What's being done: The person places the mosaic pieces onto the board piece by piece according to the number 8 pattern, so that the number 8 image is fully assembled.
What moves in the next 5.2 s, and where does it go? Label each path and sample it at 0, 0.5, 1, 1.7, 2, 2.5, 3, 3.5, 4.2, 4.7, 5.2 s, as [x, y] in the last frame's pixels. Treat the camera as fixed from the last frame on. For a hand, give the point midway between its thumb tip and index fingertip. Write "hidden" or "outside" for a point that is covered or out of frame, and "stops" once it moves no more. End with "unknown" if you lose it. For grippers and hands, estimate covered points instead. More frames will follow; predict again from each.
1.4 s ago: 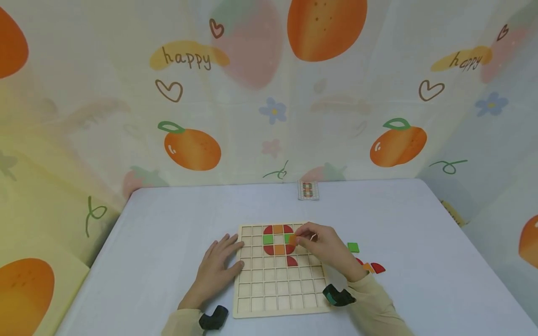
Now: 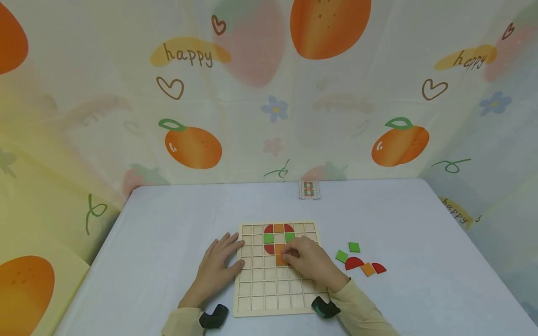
red quarter-circle tile: [379, 268] [379, 268] [379, 268] [379, 268] [379, 268] [379, 268] [379, 268] [379, 268] [378, 262] [351, 238] [319, 230]
right hand: [277, 256] [277, 256] [278, 256] [302, 231] [318, 222] [344, 233] [359, 252] [374, 265] [371, 263] [345, 237] [316, 229]

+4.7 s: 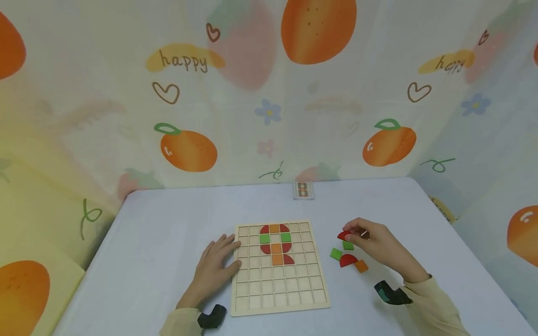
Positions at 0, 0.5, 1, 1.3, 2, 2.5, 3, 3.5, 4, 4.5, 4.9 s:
red quarter-circle tile: [344, 235] [314, 228] [289, 228] [285, 224] [272, 239] [265, 249] [263, 257] [265, 261] stops
right hand: [339, 235] [310, 228] [283, 228] [276, 222] [266, 235] [258, 245] [257, 251] [260, 256] [262, 256] [266, 248] [284, 231]

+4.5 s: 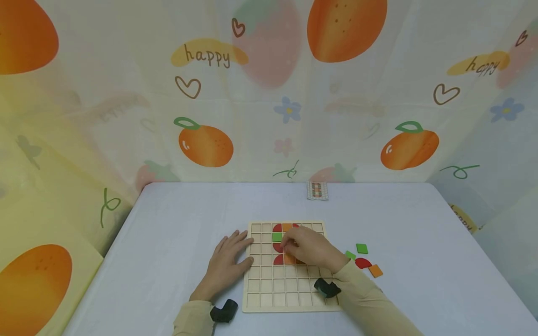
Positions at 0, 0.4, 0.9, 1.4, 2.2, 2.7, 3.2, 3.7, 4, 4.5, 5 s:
green square tile: [362, 248] [362, 248] [362, 248] [362, 248] [362, 248] [362, 248] [364, 250] [359, 242] [353, 235] [338, 233] [316, 245]
right hand: [279, 246] [298, 230] [321, 233] [344, 235] [356, 243] [355, 249] [357, 251] [355, 241] [348, 233] [334, 232] [312, 244]

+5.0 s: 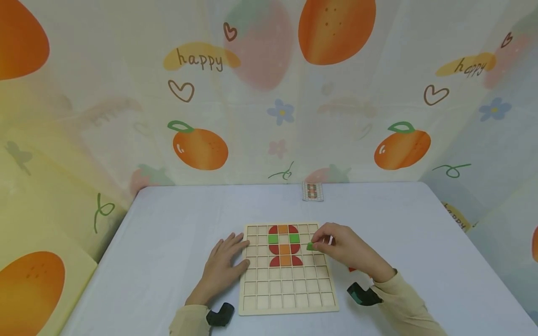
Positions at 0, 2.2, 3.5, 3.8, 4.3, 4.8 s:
green square tile: [311, 246] [298, 272] stops
right hand: [308, 245] [293, 267] [321, 236] [330, 239] [337, 245] [338, 258]

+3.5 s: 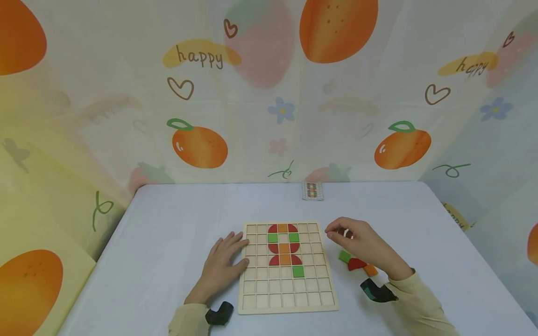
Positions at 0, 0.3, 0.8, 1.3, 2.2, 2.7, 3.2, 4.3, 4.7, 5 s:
green square tile: [345, 257] [345, 257] [345, 257] [344, 256] [344, 257] [341, 251] [324, 237] [284, 245] [274, 259] [272, 264]
right hand: [321, 236] [329, 239] [336, 244] [337, 257] [335, 257] [332, 249] [320, 243] [281, 253] [272, 263] [270, 269]

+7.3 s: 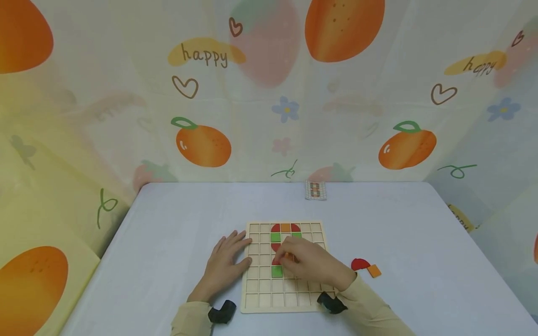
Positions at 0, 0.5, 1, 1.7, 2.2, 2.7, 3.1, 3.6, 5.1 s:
red quarter-circle tile: [364, 263] [364, 263] [364, 263] [364, 263] [364, 263] [364, 263] [364, 263] [363, 262] [318, 242]
right hand: [274, 260] [295, 242] [324, 240] [350, 245] [354, 253] [354, 263] [353, 264] [353, 263] [315, 243]

